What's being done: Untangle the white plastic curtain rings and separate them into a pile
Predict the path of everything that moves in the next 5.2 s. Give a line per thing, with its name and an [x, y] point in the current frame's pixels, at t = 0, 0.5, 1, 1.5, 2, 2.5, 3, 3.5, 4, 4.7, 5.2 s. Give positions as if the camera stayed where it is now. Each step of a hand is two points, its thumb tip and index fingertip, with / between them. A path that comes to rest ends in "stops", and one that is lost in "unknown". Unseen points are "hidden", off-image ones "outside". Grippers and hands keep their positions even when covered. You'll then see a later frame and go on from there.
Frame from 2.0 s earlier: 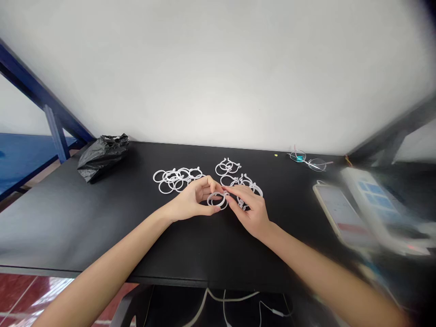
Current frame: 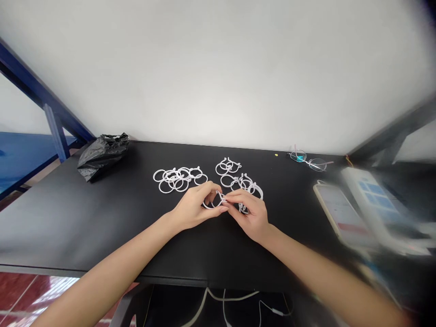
white plastic curtain ring: [213, 199] [213, 199] [213, 200] [200, 184] [200, 180] [201, 180] hidden hidden hidden hidden hidden
white plastic curtain ring: [219, 202] [219, 202] [219, 202] [219, 202] [219, 202] [217, 204] [219, 195] [219, 188] [224, 195] [220, 194] [220, 194]
left hand: [226, 207]/[221, 195] [226, 208]/[220, 194] [226, 205]/[218, 198] [214, 189]/[209, 178] [200, 177]/[199, 168] [200, 180]/[199, 168] [207, 178]/[206, 177] [219, 195]/[218, 199] [225, 206]/[224, 209] [226, 200]/[229, 191] [226, 199]/[228, 191]
right hand: [227, 203]/[223, 203] [227, 203]/[223, 199] [228, 204]/[222, 204] [226, 201]/[221, 197] [218, 215]/[215, 213] [218, 211]/[214, 214] [223, 204]/[217, 206] [226, 203]/[221, 201] [228, 198]/[224, 189] [234, 195]/[228, 194] [234, 195]/[231, 193]

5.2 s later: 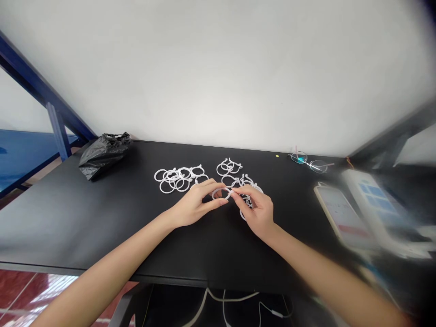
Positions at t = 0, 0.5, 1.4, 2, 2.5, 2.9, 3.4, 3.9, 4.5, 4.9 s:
white plastic curtain ring: [221, 194] [221, 194] [206, 184] [200, 184] [200, 184] hidden hidden hidden hidden hidden
white plastic curtain ring: [228, 181] [228, 181] [228, 181] [228, 181] [226, 192] [227, 187] [219, 190] [216, 196] [213, 198] [212, 196]
left hand: [227, 199]/[229, 191] [226, 199]/[228, 192] [211, 189]/[210, 176] [202, 187]/[203, 177] [204, 186]/[205, 178] [217, 192]/[222, 180] [217, 183]/[223, 182] [218, 186]/[224, 190] [223, 201]/[220, 196] [222, 199]/[219, 197]
right hand: [235, 195]/[232, 193] [234, 196]/[231, 195] [237, 191]/[231, 191] [231, 195]/[226, 193] [228, 200]/[225, 202] [231, 195]/[229, 199] [231, 200]/[227, 193] [230, 199]/[227, 196] [228, 203]/[223, 202] [230, 203]/[222, 199]

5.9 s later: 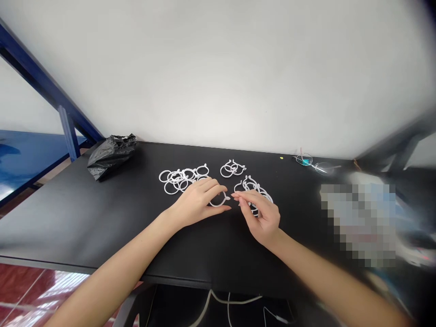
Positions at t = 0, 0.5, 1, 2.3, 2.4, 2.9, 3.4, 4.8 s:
white plastic curtain ring: [217, 197] [203, 184] hidden hidden hidden hidden hidden hidden
white plastic curtain ring: hidden hidden hidden [249, 173] [251, 175] [233, 188] [237, 188] [226, 197]
white plastic curtain ring: hidden hidden hidden [250, 169] [252, 169] [240, 188] [244, 177] hidden
left hand: [229, 207]/[226, 194] [209, 184]/[205, 176] [220, 192]/[224, 192] [228, 203]/[228, 205] [228, 202]/[228, 205] [237, 198]/[234, 201] [234, 199]/[233, 202] [224, 187]/[228, 188]
right hand: [242, 201]/[235, 196] [244, 200]/[239, 191] [255, 188]/[249, 182] [258, 175]/[260, 174] [259, 176]/[261, 174] [240, 197]/[242, 195] [246, 185]/[251, 186] [236, 201]/[237, 194]

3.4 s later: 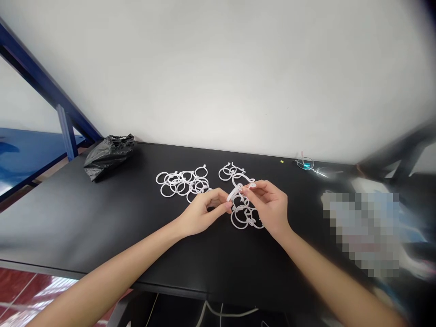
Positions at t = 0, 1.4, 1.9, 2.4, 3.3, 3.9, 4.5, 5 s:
white plastic curtain ring: [234, 193] [223, 201] [223, 199] [222, 199] [193, 182] hidden hidden hidden
white plastic curtain ring: hidden [225, 174] [225, 174] [225, 174] [225, 174] [225, 174] [229, 173] [233, 178]
left hand: [231, 203]/[230, 207] [221, 191]/[225, 192] [234, 211]/[232, 189] [231, 207]/[230, 192] [199, 177]/[200, 171] [206, 185]/[212, 181] [232, 183]/[235, 173] [238, 180]/[239, 177]
right hand: [243, 189]/[249, 190] [233, 205]/[234, 198] [236, 201]/[234, 199] [237, 202]/[235, 202] [247, 194]/[242, 189] [252, 190]/[247, 186] [269, 178]/[264, 175] [268, 178]/[263, 176]

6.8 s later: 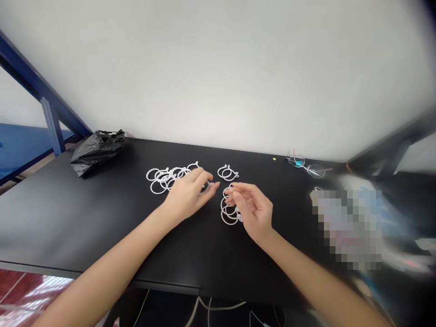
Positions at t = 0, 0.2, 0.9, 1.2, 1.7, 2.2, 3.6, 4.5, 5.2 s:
white plastic curtain ring: [203, 184] [191, 174] hidden hidden hidden hidden hidden hidden hidden
white plastic curtain ring: [229, 175] [229, 175] [230, 174] [230, 173] [223, 190] [216, 185] [197, 168] hidden hidden
white plastic curtain ring: [223, 172] [223, 172] [223, 172] [223, 172] [223, 172] [223, 172] [223, 172] [226, 174] [239, 169]
left hand: [215, 183]/[210, 184] [203, 174]/[198, 173] [224, 175]/[224, 176] [225, 179]/[223, 182] [223, 201]/[219, 197] [223, 197]/[224, 177] [201, 175]/[204, 158] [220, 176]/[224, 174] [225, 175]/[227, 172]
right hand: [234, 194]/[231, 186] [237, 190]/[234, 186] [251, 179]/[247, 178] [252, 179]/[248, 176] [233, 187]/[231, 183] [233, 191]/[227, 186] [236, 190]/[232, 188] [246, 183]/[241, 188] [247, 183]/[243, 189]

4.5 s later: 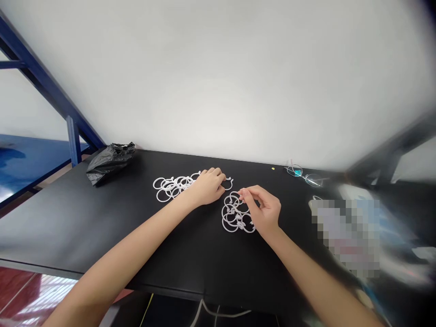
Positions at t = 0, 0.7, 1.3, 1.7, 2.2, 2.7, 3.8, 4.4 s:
white plastic curtain ring: [226, 183] [238, 178] [229, 176] [226, 187] [221, 193] [219, 193] [198, 181] [206, 178]
left hand: [221, 185]/[225, 183] [226, 185]/[228, 182] [225, 174]/[223, 184] [221, 187]/[220, 195] [228, 201]/[227, 187] [226, 204]/[225, 186] [204, 190]/[205, 176] [211, 193]/[214, 189]
right hand: [244, 191]/[240, 197] [245, 191]/[242, 197] [246, 189]/[243, 189] [237, 195]/[235, 191] [234, 198]/[231, 198] [234, 199]/[228, 197] [233, 197]/[236, 185] [244, 194]/[236, 187]

